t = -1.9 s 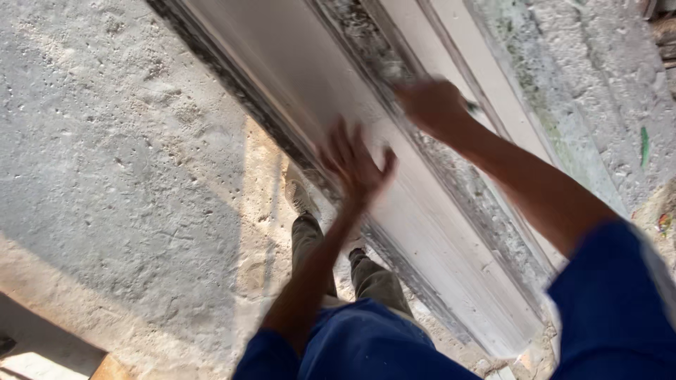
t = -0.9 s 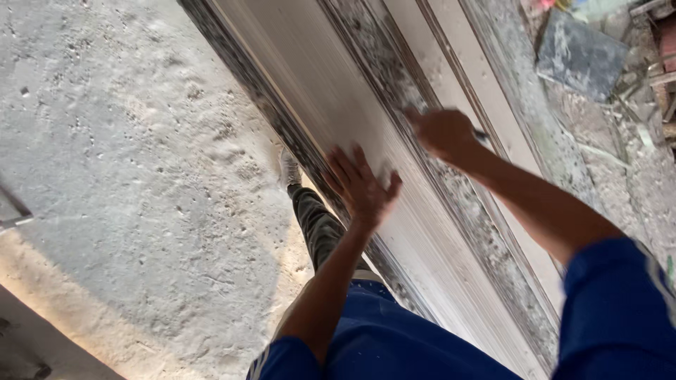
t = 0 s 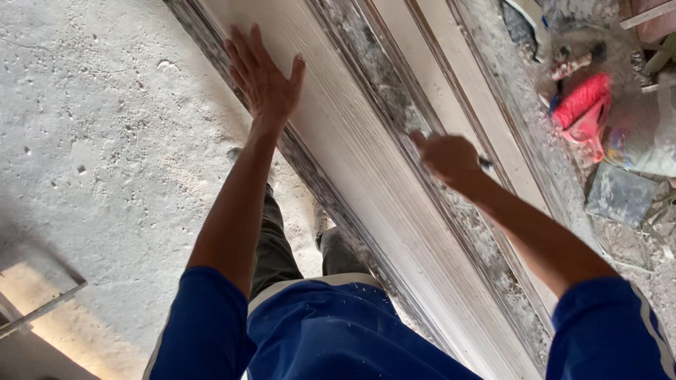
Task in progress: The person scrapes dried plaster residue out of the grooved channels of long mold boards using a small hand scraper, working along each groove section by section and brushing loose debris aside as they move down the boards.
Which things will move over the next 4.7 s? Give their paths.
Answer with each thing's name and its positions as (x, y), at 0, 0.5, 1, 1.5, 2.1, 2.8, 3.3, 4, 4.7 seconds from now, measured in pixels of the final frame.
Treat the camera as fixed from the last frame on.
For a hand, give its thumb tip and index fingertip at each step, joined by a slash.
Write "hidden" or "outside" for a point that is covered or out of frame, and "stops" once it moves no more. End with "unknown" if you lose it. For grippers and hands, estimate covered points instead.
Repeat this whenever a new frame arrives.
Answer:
small metal hand scraper with dark handle: (449, 147) outside outside outside (353, 27) outside outside outside outside
left hand: (306, 52)/(251, 19) (326, 84)/(275, 46) outside outside outside (261, 11)/outside outside outside outside
right hand: (424, 144)/(419, 135) outside outside outside (338, 33)/(338, 6) outside outside outside outside

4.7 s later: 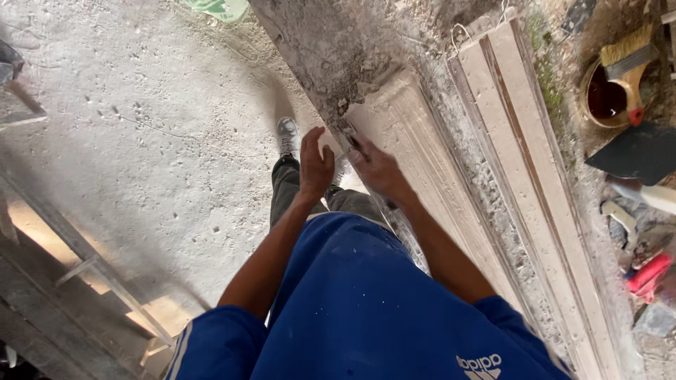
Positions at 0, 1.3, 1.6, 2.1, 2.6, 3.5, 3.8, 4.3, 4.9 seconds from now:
small metal hand scraper with dark handle: (367, 161) (377, 182) (360, 143) (358, 167) (363, 182) (295, 187) (296, 169) (304, 161) (305, 156)
left hand: (328, 147)/(323, 128) (338, 136)/(340, 116) (337, 142)/(338, 119) (322, 146)/(321, 120) (322, 128)/(328, 109) (316, 126)/(332, 122) (324, 141)/(347, 134) (326, 145)/(338, 140) (329, 144)/(331, 140)
right hand: (354, 151)/(356, 130) (366, 174)/(371, 162) (359, 152)/(363, 150) (351, 157)/(354, 145) (351, 174)/(356, 167) (300, 182)/(307, 180) (308, 161)/(306, 164) (311, 155)/(308, 159) (313, 146)/(314, 151)

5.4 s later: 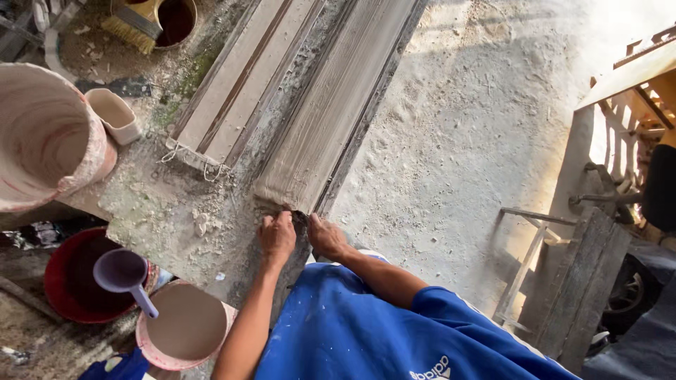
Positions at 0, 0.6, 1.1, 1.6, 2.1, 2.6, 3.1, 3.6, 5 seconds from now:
small metal hand scraper with dark handle: (313, 226) (322, 226) (316, 220) (318, 215) (315, 211) (314, 211) (309, 205) (318, 213) (316, 198)
left hand: (291, 218)/(288, 216) (293, 214)/(293, 213) (292, 209)/(291, 207) (292, 208)/(293, 202) (290, 207)/(292, 202) (283, 191)/(288, 190) (292, 186)/(291, 187) (293, 204)/(294, 200) (286, 190)/(287, 187)
right hand: (305, 223)/(311, 221) (316, 226)/(318, 216) (308, 216)/(313, 214) (308, 208)/(314, 210) (307, 210)/(314, 211) (305, 212)/(312, 211) (299, 210)/(301, 205) (300, 203)/(310, 197) (295, 196)/(302, 195)

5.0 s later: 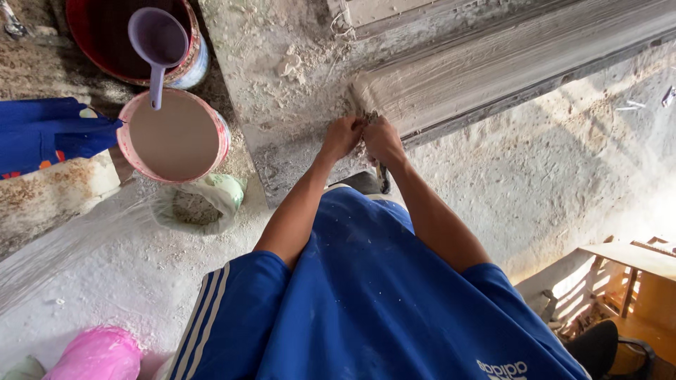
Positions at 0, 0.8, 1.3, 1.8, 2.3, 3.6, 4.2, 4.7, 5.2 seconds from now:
small metal hand scraper with dark handle: (380, 151) (380, 152) (397, 137) (390, 147) (393, 146) (384, 137) (378, 133) (396, 96) (371, 202)
left hand: (367, 122)/(367, 119) (364, 121)/(364, 122) (375, 128)/(375, 124) (374, 134)/(373, 134) (378, 135)/(381, 132) (378, 140)/(378, 141) (375, 142)/(374, 144) (375, 137)/(374, 141) (372, 125)/(370, 127)
right hand: (366, 133)/(370, 137) (370, 126)/(376, 133) (385, 125)/(384, 100) (374, 125)/(381, 128) (376, 117)/(383, 123) (370, 113)/(379, 116) (365, 106)/(372, 105) (378, 96)/(379, 91) (363, 211)/(368, 190)

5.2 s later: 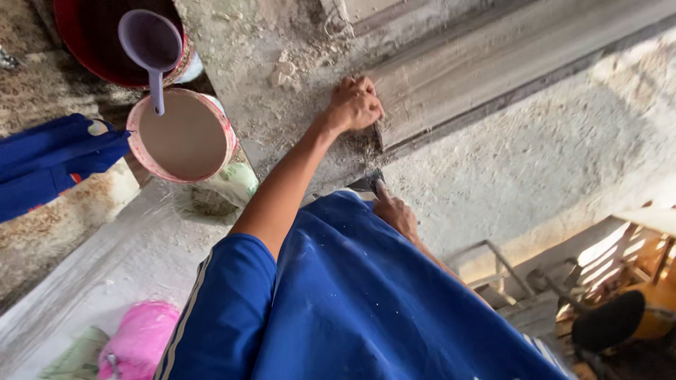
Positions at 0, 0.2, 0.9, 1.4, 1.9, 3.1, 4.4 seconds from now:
small metal hand scraper with dark handle: (382, 192) (375, 193) (366, 138) (344, 94) (325, 76) (319, 153) (286, 85)
left hand: (380, 114)/(379, 115) (374, 106)/(375, 107) (342, 95)/(358, 85) (329, 73)/(346, 62) (297, 69)/(298, 37) (251, 114)/(240, 91) (237, 148)/(245, 133)
right hand: (374, 202)/(379, 179) (366, 203)/(374, 181) (351, 153)/(356, 138) (340, 113)/(339, 94) (334, 102)/(330, 84) (309, 147)/(296, 120) (247, 92)/(254, 88)

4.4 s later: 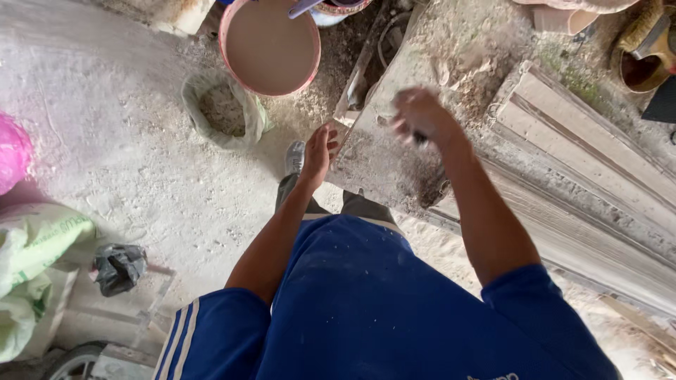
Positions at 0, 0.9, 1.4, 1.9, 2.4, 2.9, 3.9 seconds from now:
small metal hand scraper with dark handle: (414, 128) (387, 137) (375, 212) (418, 244) (455, 259) (421, 245) (424, 246)
left hand: (327, 121)/(334, 116) (332, 132)/(341, 133) (296, 160)/(293, 161) (328, 138)/(332, 113) (412, 189)/(428, 176) (422, 203)/(446, 187) (438, 205)/(463, 188)
right hand: (389, 103)/(389, 104) (389, 140)/(384, 128) (371, 219)/(375, 206) (436, 237)/(423, 236) (470, 250)/(459, 244) (449, 243)/(440, 234) (464, 245)/(457, 236)

